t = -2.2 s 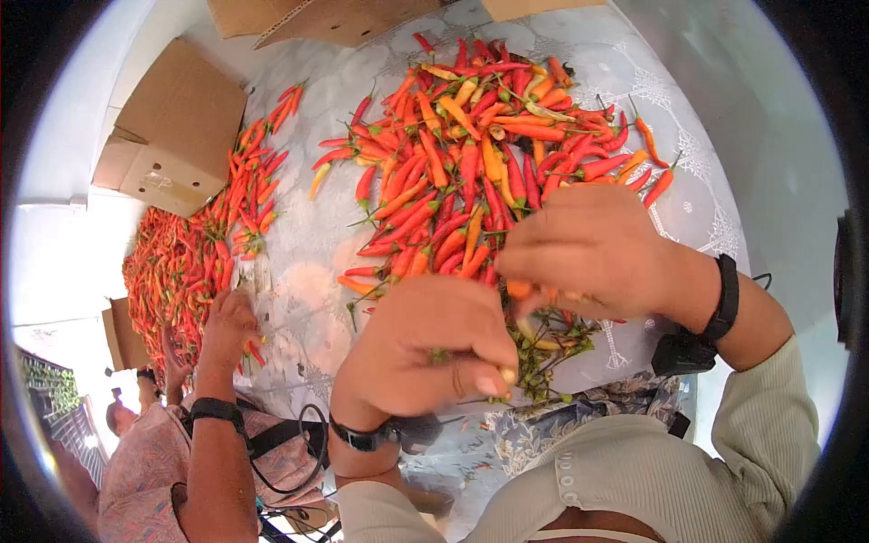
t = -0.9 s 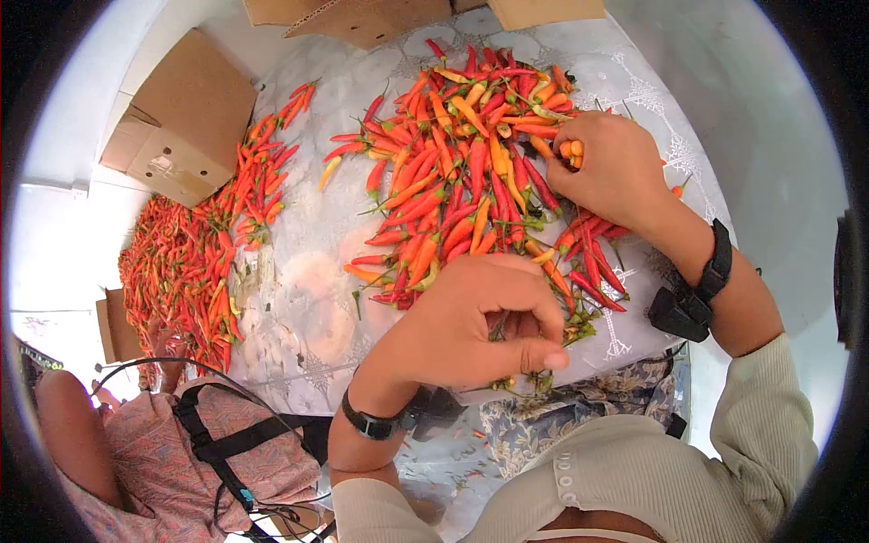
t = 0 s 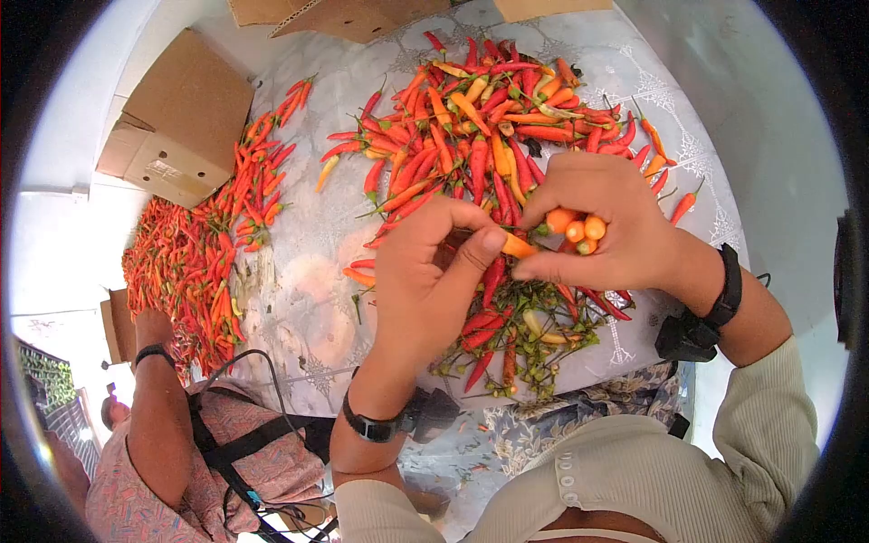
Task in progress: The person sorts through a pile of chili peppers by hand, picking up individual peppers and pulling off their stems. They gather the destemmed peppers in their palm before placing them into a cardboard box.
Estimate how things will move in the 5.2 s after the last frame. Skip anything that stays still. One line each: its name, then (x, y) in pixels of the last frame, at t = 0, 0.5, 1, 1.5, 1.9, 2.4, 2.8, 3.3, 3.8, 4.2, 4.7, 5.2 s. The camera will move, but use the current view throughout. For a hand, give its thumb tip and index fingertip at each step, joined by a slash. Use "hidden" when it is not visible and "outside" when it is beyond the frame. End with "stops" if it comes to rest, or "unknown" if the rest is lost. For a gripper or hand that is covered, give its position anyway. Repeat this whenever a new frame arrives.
bunch of orange chili peppers: (577, 228) (558, 253) (561, 229) (554, 174) (532, 176) (556, 186) (564, 234) (548, 243) (560, 253) (563, 187) (541, 197) (543, 199)
small orange chili pepper: (517, 246) (524, 248) (528, 226) hidden hidden hidden hidden hidden hidden hidden hidden hidden
yellow-orange chili pepper: (500, 153) (500, 153) (500, 153) (500, 153) (499, 152) (510, 174) (506, 218) (511, 236) (513, 248) (526, 177) hidden hidden
long yellow chili pepper: (515, 179) (515, 179) (515, 179) (515, 179) (515, 179) (515, 179) (515, 179) (515, 179) (515, 179) (515, 179) (515, 179) (511, 160)
left hand: (496, 232)/(486, 234) (513, 248)/(501, 237) (520, 270)/(499, 265) (551, 433)/(558, 412) (551, 346)/(538, 325) (508, 230)/(457, 193) (502, 234)/(479, 215) (499, 240)/(486, 237) (504, 250)/(494, 250) (527, 376)/(525, 358) (549, 412)/(567, 396) (527, 291)/(525, 280)
right hand: (532, 256)/(544, 229) (523, 277)/(531, 235) (525, 246)/(532, 214) (544, 175)/(517, 150) (541, 172)/(505, 158) (544, 186)/(510, 155) (531, 231)/(519, 203) (522, 259)/(522, 221) (525, 261)/(518, 234) (530, 198)/(521, 160) (534, 208)/(536, 184) (547, 203)/(542, 180)

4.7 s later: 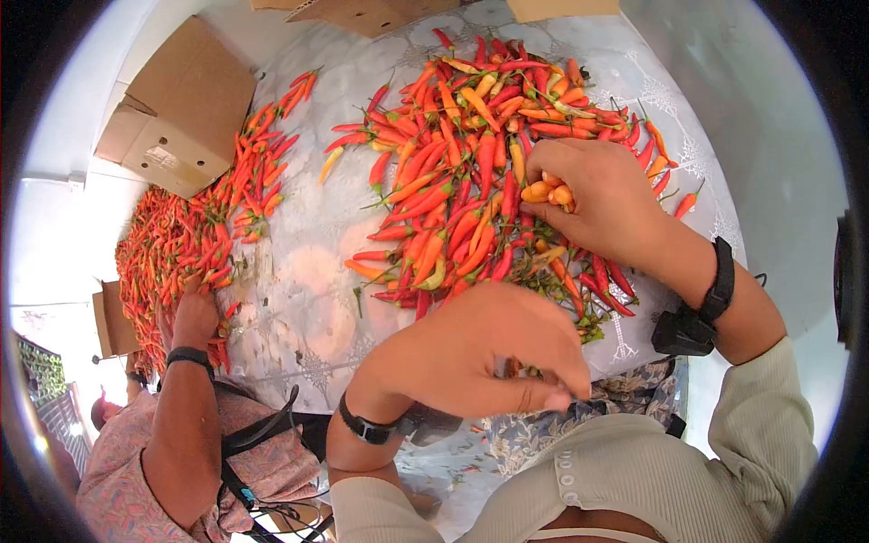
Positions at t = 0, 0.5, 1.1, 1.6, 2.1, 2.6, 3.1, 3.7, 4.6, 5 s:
bunch of orange chili peppers: (550, 193) (547, 193) (618, 155) (627, 156) (557, 231) (558, 248) (579, 156) (568, 171) (561, 187) (560, 177)
long yellow chili pepper: (517, 160) (523, 154) (540, 153) (524, 172) (527, 222) (534, 242) (574, 160) (563, 175) hidden hidden
slender orange chili pepper: (483, 224) (483, 224) (483, 224) (483, 224) (483, 224) (483, 224) (483, 224) (496, 218) (524, 206) (530, 185)
left hand: (562, 404)/(580, 387) (543, 281)/(540, 270) (484, 194)/(448, 150) (483, 202)/(465, 196) (508, 225)/(490, 218) (516, 240)/(502, 234) (439, 200)/(413, 183) (489, 240)/(473, 229) (511, 229)/(499, 219) (505, 224)/(492, 211)
right hand: (542, 204)/(546, 180) (556, 198)/(551, 176) (578, 153)/(587, 138) (575, 146)/(595, 126) (529, 246)/(527, 205) (539, 249)/(531, 220) (557, 159)/(556, 131) (552, 180)/(552, 153) (532, 224)/(529, 189) (534, 216)/(536, 178)

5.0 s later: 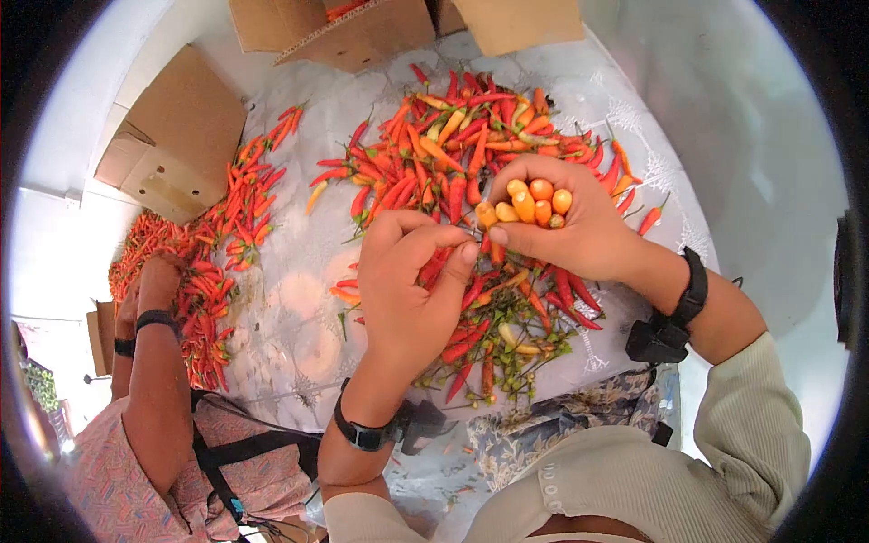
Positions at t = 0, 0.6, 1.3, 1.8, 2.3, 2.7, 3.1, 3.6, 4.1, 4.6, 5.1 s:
bunch of orange chili peppers: (531, 202) (544, 161) hidden outside outside hidden hidden hidden hidden hidden hidden
slender orange chili pepper: (486, 216) (482, 194) hidden hidden hidden hidden hidden hidden hidden hidden hidden
large orange chili pepper: hidden hidden hidden hidden hidden hidden (516, 137) (486, 198) (488, 234) (493, 257) (494, 268)
left hand: (468, 251)/(457, 240) (398, 225)/(387, 222) (395, 248)/(377, 245) (387, 235)/(374, 232) (381, 208)/(376, 200) (412, 222)/(428, 197) (432, 239)/(436, 203) (466, 232)/(439, 203) (477, 246)/(459, 238) (486, 262)/(468, 256) (489, 276)/(468, 273)
right hand: (493, 243)/(495, 209) (492, 212)/(492, 180) unknown

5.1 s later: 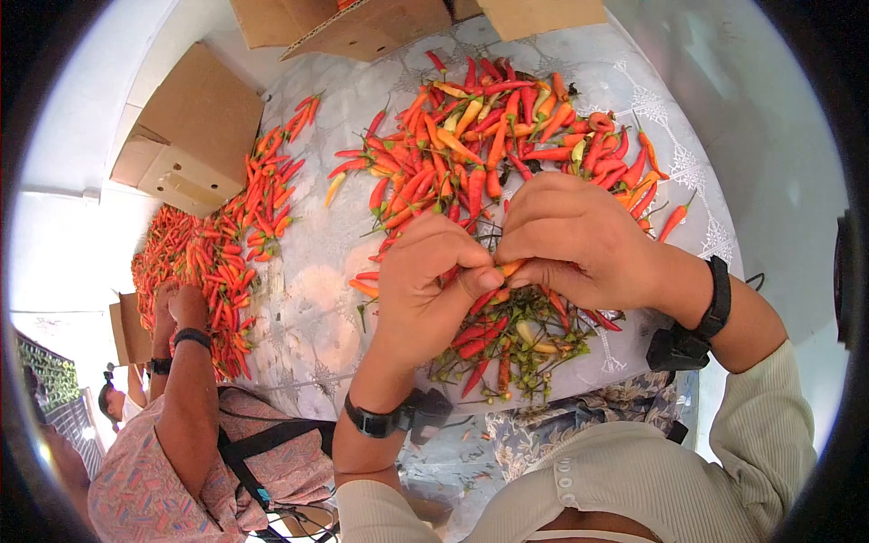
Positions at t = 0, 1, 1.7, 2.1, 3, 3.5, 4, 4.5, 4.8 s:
large orange chili pepper: (511, 267) (516, 261) (535, 159) (526, 172) (554, 190) (553, 207) (551, 225) (545, 253) (547, 254)
red chili pepper: hidden hidden hidden hidden (516, 194) (511, 234) (536, 242) (531, 268) (530, 272)
left hand: (505, 276)/(484, 272) (502, 269)/(486, 273) (521, 416)/(531, 393) (497, 249)/(484, 233) (533, 273)/(520, 224) (488, 242)/(465, 212) (508, 253)/(491, 254) (513, 273)/(492, 276) (517, 280)/(493, 280)
right hand: (519, 285)/(512, 260) (520, 280)/(515, 252) (538, 170)/(533, 160) (530, 180)/(528, 169) (521, 195)/(521, 185) (512, 237)/(514, 228) (515, 276)/(520, 241) (518, 301)/(517, 266) (521, 309)/(517, 270)

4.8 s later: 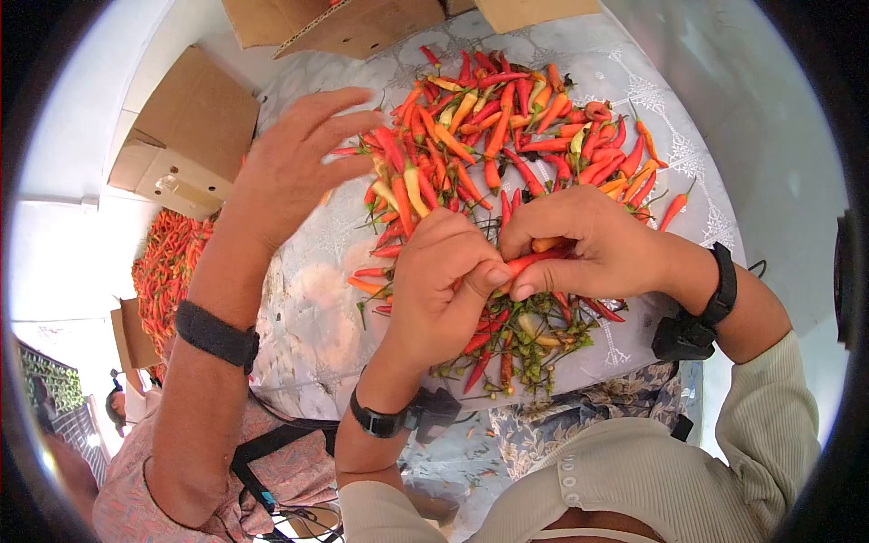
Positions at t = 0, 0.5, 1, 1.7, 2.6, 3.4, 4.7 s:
large orange chili pepper: (546, 244) (558, 263) hidden hidden hidden hidden hidden
red chili pepper: (530, 263) (546, 288) (553, 248) (560, 198) (563, 201) (558, 246) (564, 191)
red-orange chili pepper: hidden hidden hidden (420, 187) (514, 236) (522, 263) (535, 188)
left hand: (516, 271)/(492, 273) (525, 312)/(502, 308) (529, 426)/(530, 399) (436, 202)/(412, 196) (511, 250)/(492, 230) (507, 256)/(493, 268) (544, 430)/(554, 400)
right hand: (521, 301)/(516, 261) (532, 324)/(540, 306) (524, 224)/(523, 231) (510, 227)/(524, 222) (508, 223)/(518, 227) (515, 289)/(527, 269) (513, 204)/(521, 199)

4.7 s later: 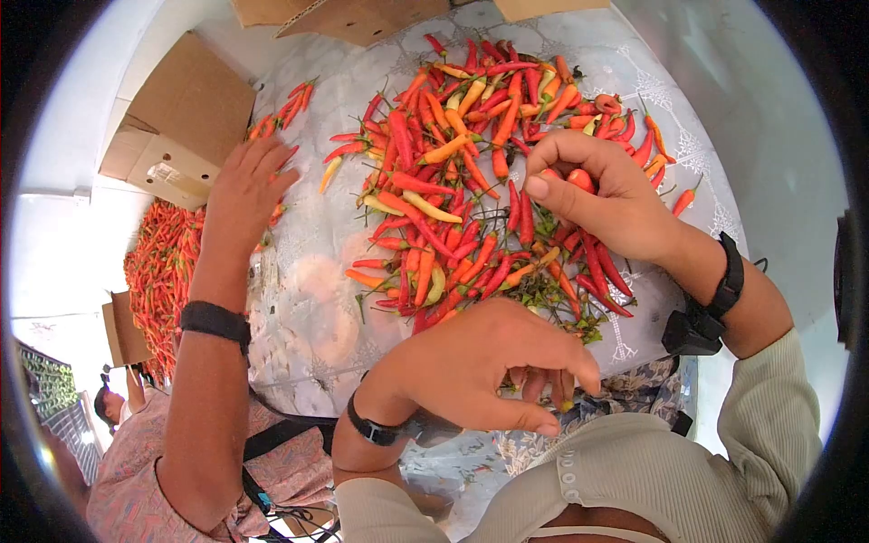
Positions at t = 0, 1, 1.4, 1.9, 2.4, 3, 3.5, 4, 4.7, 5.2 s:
red chili pepper: (580, 181) (584, 181) (583, 215) (587, 249) (590, 245) (588, 221) (587, 188) (585, 187) (585, 187) (592, 203)
red-orange chili pepper: (550, 176) (563, 178) (557, 217) (555, 252) (559, 248) (560, 221) (565, 191) (564, 187) (564, 178) (566, 205)
plump red-orange chili pepper: (418, 185) (434, 161) (546, 236) (529, 258) (530, 259) (535, 229) (542, 193) (548, 191) (546, 183) (558, 222)
tapered red-orange chili pepper: hidden hidden hidden hidden hidden hidden hidden hidden (471, 210) (520, 225)
left hand: (559, 428)/(568, 396) (405, 181)/(396, 179) (520, 239)/(509, 232) (521, 257)/(505, 255) (521, 255)/(507, 257) (380, 260)/(405, 270) (517, 445)/(530, 391) (396, 179)/(378, 177) (439, 195)/(429, 183) (502, 228)/(493, 208)
right hand: (528, 191)/(535, 187) (529, 195)/(532, 192) (530, 276)/(530, 215) (534, 287)/(545, 253) (537, 293)/(544, 254) (531, 259)/(539, 227) (533, 210)/(541, 187) (533, 207)/(546, 186) (529, 206)/(542, 189) (528, 261)/(536, 217)

